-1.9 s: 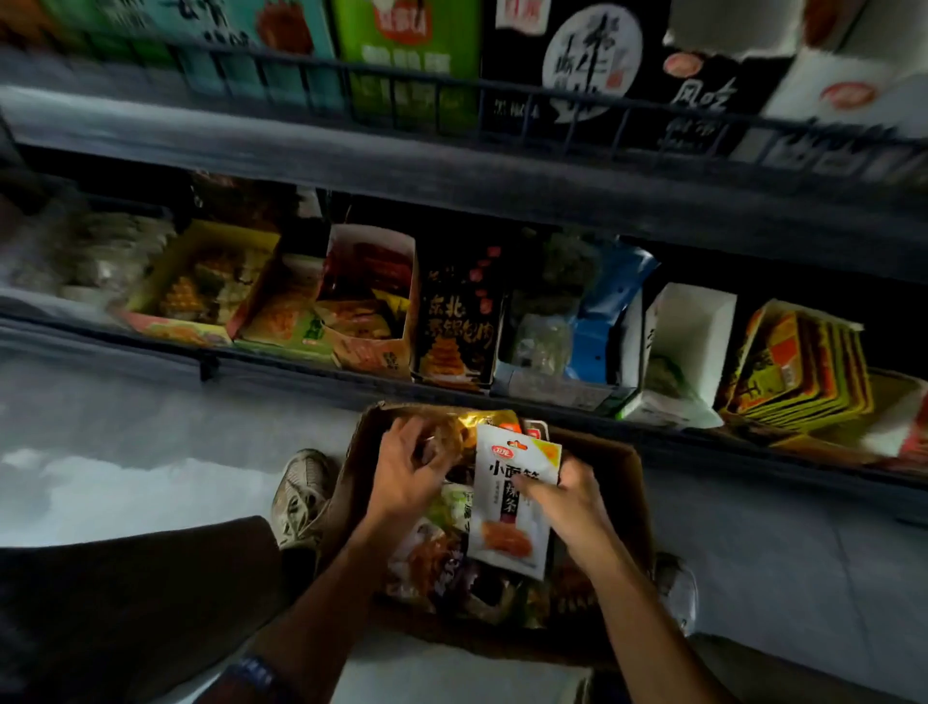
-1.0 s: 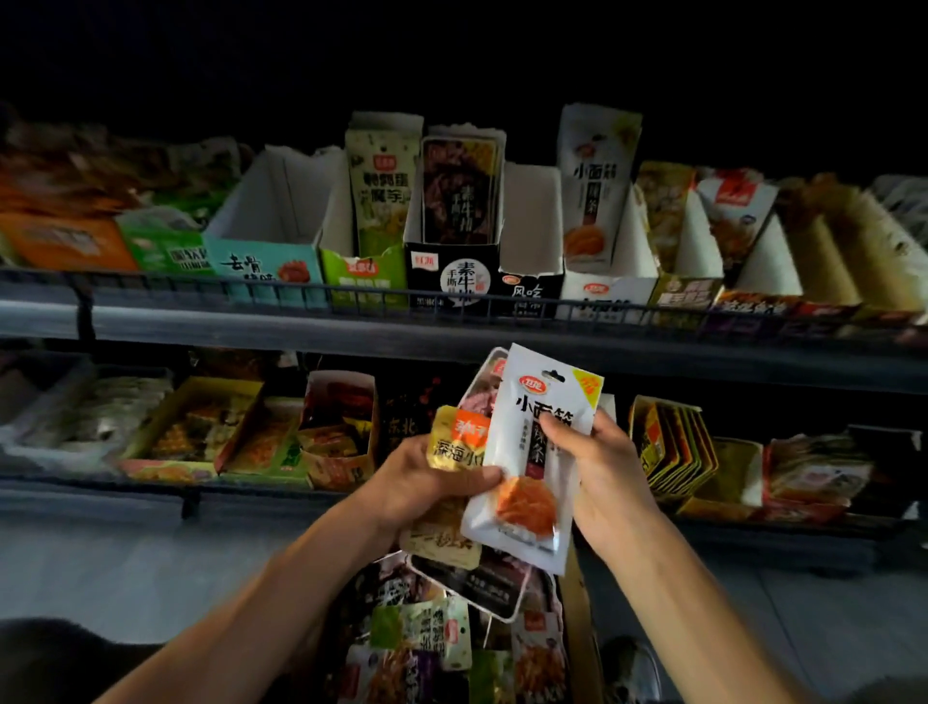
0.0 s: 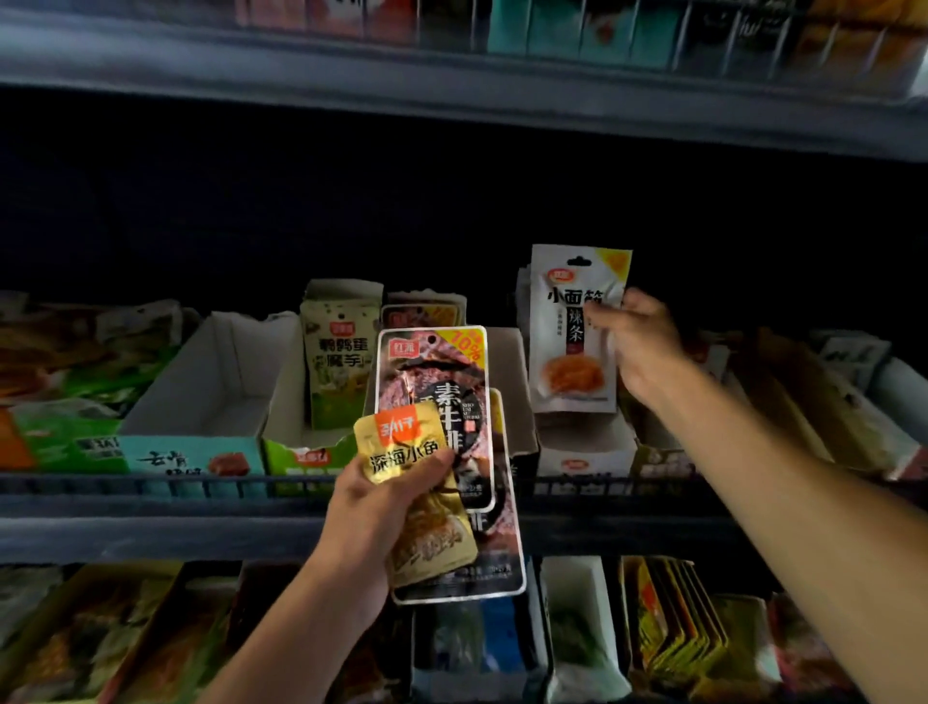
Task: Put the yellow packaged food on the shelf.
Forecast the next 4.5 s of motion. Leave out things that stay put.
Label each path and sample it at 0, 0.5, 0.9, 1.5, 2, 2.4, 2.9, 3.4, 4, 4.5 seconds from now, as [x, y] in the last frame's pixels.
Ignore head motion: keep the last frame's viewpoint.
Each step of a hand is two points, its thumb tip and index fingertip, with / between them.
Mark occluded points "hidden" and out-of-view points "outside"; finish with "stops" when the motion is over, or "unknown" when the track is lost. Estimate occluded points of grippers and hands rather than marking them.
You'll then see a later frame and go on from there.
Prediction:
white spicy gluten packet: [577, 328] [569, 369] [569, 360] stops
black vegetarian steak packets: [452, 443] [449, 444] [443, 441] [487, 305] [412, 322] [416, 323] [423, 363] [419, 368] [422, 355] [422, 355]
gold fish snack packet: [416, 491] [410, 491] [406, 497] [281, 472] [274, 470] [281, 474] [303, 474] [302, 472] [314, 470] [347, 437]
yellow konjac snack packet: [497, 421] [496, 422] [436, 429] [333, 442] [331, 438] [337, 441] [359, 445] [360, 443] [350, 458] [400, 463]
left hand: [451, 456]/[426, 441] [449, 460]/[419, 441] [445, 464]/[426, 446] [328, 429]/[312, 414] [314, 428]/[303, 414] [322, 429]/[307, 418] [347, 433]/[333, 419] [344, 431]/[327, 417] [323, 421]/[334, 417] [354, 434]/[364, 406]
right hand: [581, 316]/[591, 300] [580, 353]/[619, 307] [452, 435]/[471, 453] [474, 329]/[483, 306] [423, 352]/[442, 313] [425, 351]/[440, 296] [444, 356]/[448, 305] [441, 337]/[447, 302] [322, 474]/[332, 421] [377, 461]/[382, 439]

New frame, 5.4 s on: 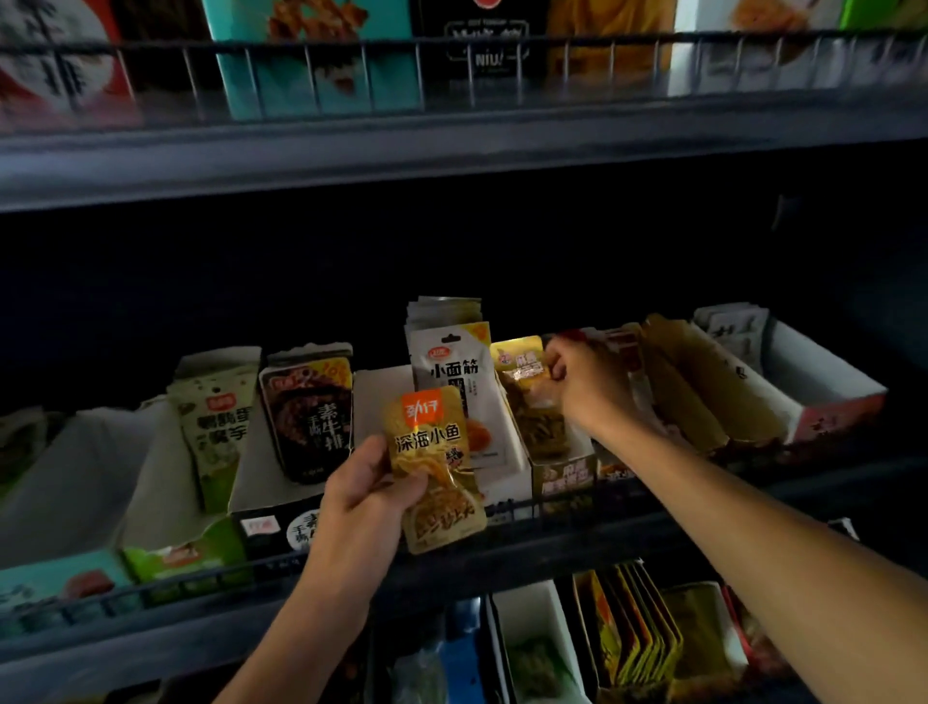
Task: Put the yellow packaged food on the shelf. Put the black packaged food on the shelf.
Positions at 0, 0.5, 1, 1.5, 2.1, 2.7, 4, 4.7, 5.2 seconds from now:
gold fish snack packet: [434, 469] [540, 467] [804, 340] [712, 348] [681, 348] [681, 355] hidden hidden hidden
left hand: [420, 472]/[436, 449] [529, 475]/[525, 448] [605, 424]/[598, 438] [731, 454]/[745, 404] [722, 458]/[756, 412] [723, 460]/[759, 411] outside outside outside
right hand: [535, 383]/[543, 364] [570, 436]/[565, 427] [824, 333]/[819, 326] [721, 340]/[726, 333] [664, 347]/[683, 360] [694, 333]/[691, 323] outside outside outside

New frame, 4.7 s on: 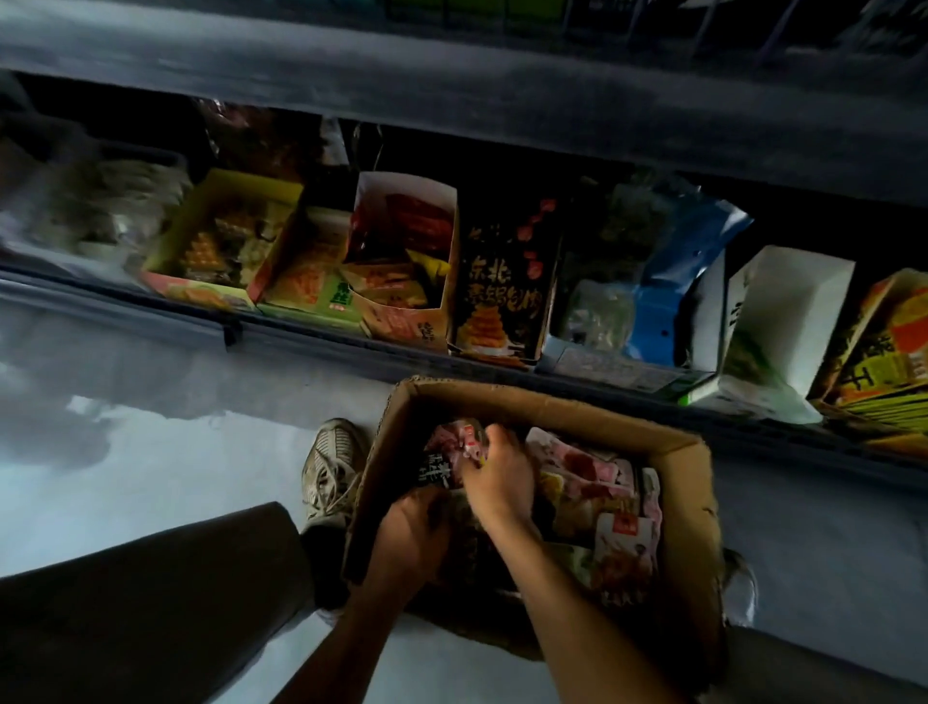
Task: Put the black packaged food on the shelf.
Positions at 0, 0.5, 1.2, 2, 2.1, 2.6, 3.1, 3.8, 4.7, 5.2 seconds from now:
black vegetarian steak packets: [451, 454] [516, 453] [772, 390] hidden hidden hidden hidden hidden outside outside
gold fish snack packet: hidden [582, 472] outside hidden hidden outside outside outside stops
left hand: [446, 506]/[453, 499] [513, 461]/[481, 369] [730, 385]/[721, 263] unknown
right hand: [459, 454]/[487, 433] [533, 441]/[525, 407] outside/[896, 300] unknown

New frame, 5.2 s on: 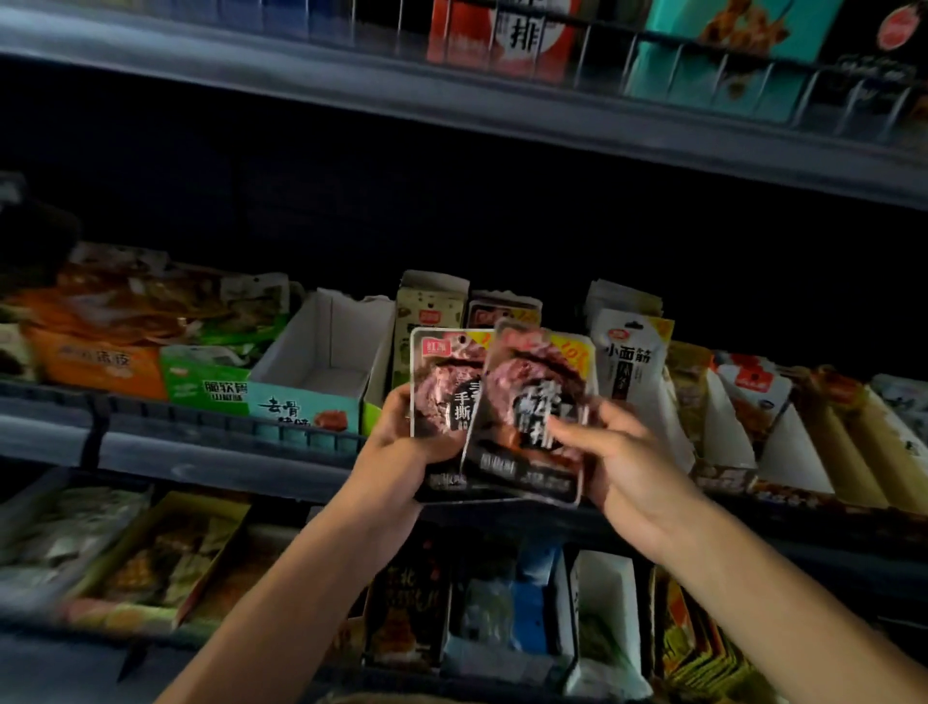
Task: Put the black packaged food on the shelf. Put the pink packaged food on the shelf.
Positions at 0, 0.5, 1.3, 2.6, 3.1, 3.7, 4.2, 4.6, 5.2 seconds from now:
black vegetarian steak packets: [503, 415] [490, 432] [507, 335] [499, 362] stops
yellow konjac snack packet: hidden hidden hidden hidden hidden hidden hidden outside [543, 650]
pink and white pork trotter packets: outside outside outside outside outside outside outside [503, 678] [489, 692]
left hand: [463, 435]/[458, 393] [481, 424]/[470, 403] [467, 447]/[480, 391] [461, 463]/[477, 393] outside outside outside outside [507, 670]/[511, 643]
right hand: [538, 439]/[542, 414] [502, 461]/[521, 402] [522, 337]/[537, 319] [498, 378]/[494, 376] outside outside outside outside/[494, 700] [542, 629]/[538, 615]

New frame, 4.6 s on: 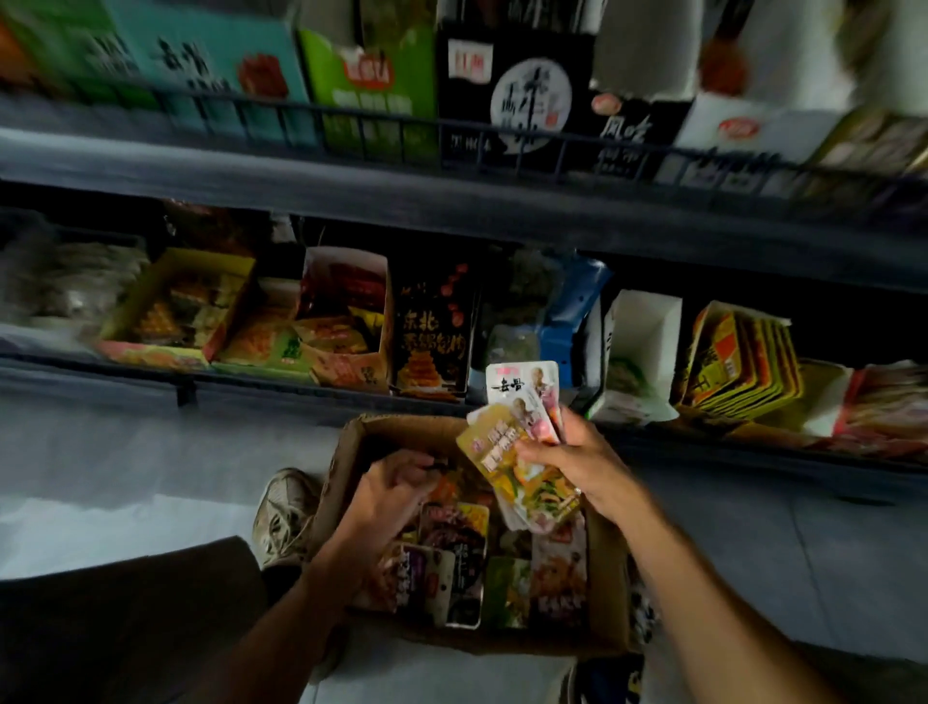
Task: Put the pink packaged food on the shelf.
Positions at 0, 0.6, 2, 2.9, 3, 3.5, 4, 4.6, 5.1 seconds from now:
yellow konjac snack packet: [519, 467] [570, 356] outside [874, 16] stops
pink and white pork trotter packets: [523, 399] [493, 386] [801, 74] [720, 118] [714, 114] [699, 66] outside outside outside
single pink and white pork trotter packet: hidden [432, 428] [795, 102] [686, 140] [676, 137] [620, 130] outside [182, 30] [178, 30]
left hand: [442, 468]/[444, 459] [518, 370]/[527, 346] outside [816, 23]/[761, 22] [809, 28]/[760, 29] [672, 20]/[676, 35] outside [165, 23]/[211, 58] [169, 30]/[204, 89]
right hand: [512, 447]/[514, 417] [569, 326]/[565, 317] outside outside outside outside outside outside outside

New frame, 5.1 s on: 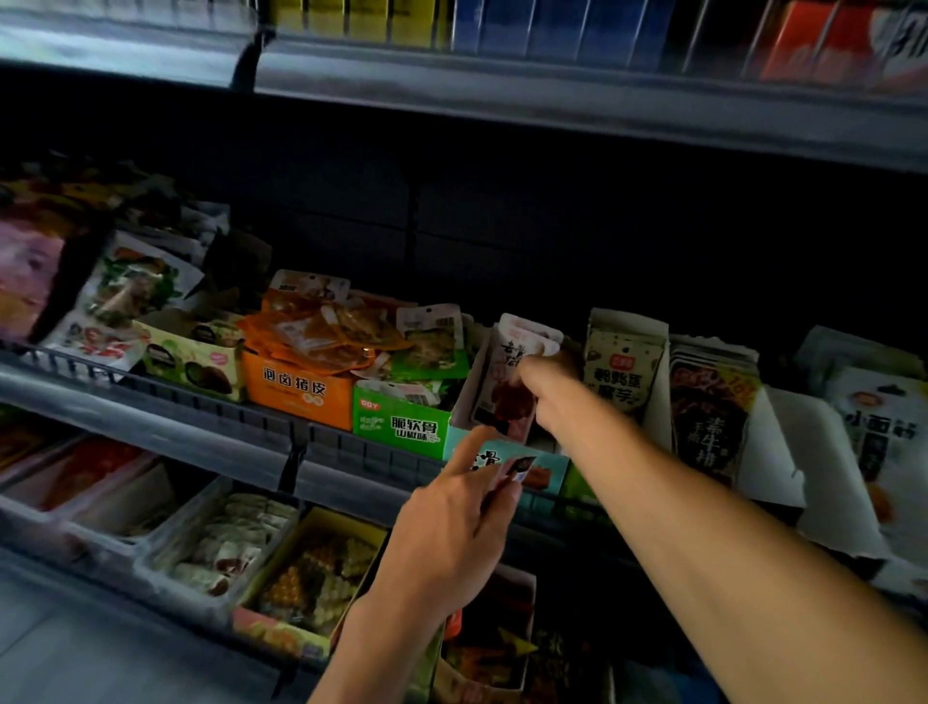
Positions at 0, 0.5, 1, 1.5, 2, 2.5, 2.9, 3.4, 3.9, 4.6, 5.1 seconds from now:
pink and white pork trotter packets: [513, 377] [520, 375] [525, 387] [525, 387] [525, 387] [524, 386] [522, 384] outside outside outside outside
single pink and white pork trotter packet: [515, 470] [494, 503] [791, 544] [822, 585] [544, 343] [508, 384] [519, 386] outside outside outside outside
left hand: [520, 480]/[512, 500] [506, 453]/[514, 455] [775, 566]/[751, 515] [786, 497]/[756, 467] [499, 466]/[502, 422] [503, 474]/[496, 409] [507, 474]/[499, 409] outside outside outside outside
right hand: [514, 377]/[526, 356] [556, 356]/[552, 332] [824, 558]/[816, 531] [796, 534]/[811, 539] [560, 336]/[568, 315] [533, 371]/[523, 314] [545, 338]/[547, 336] outside outside outside outside

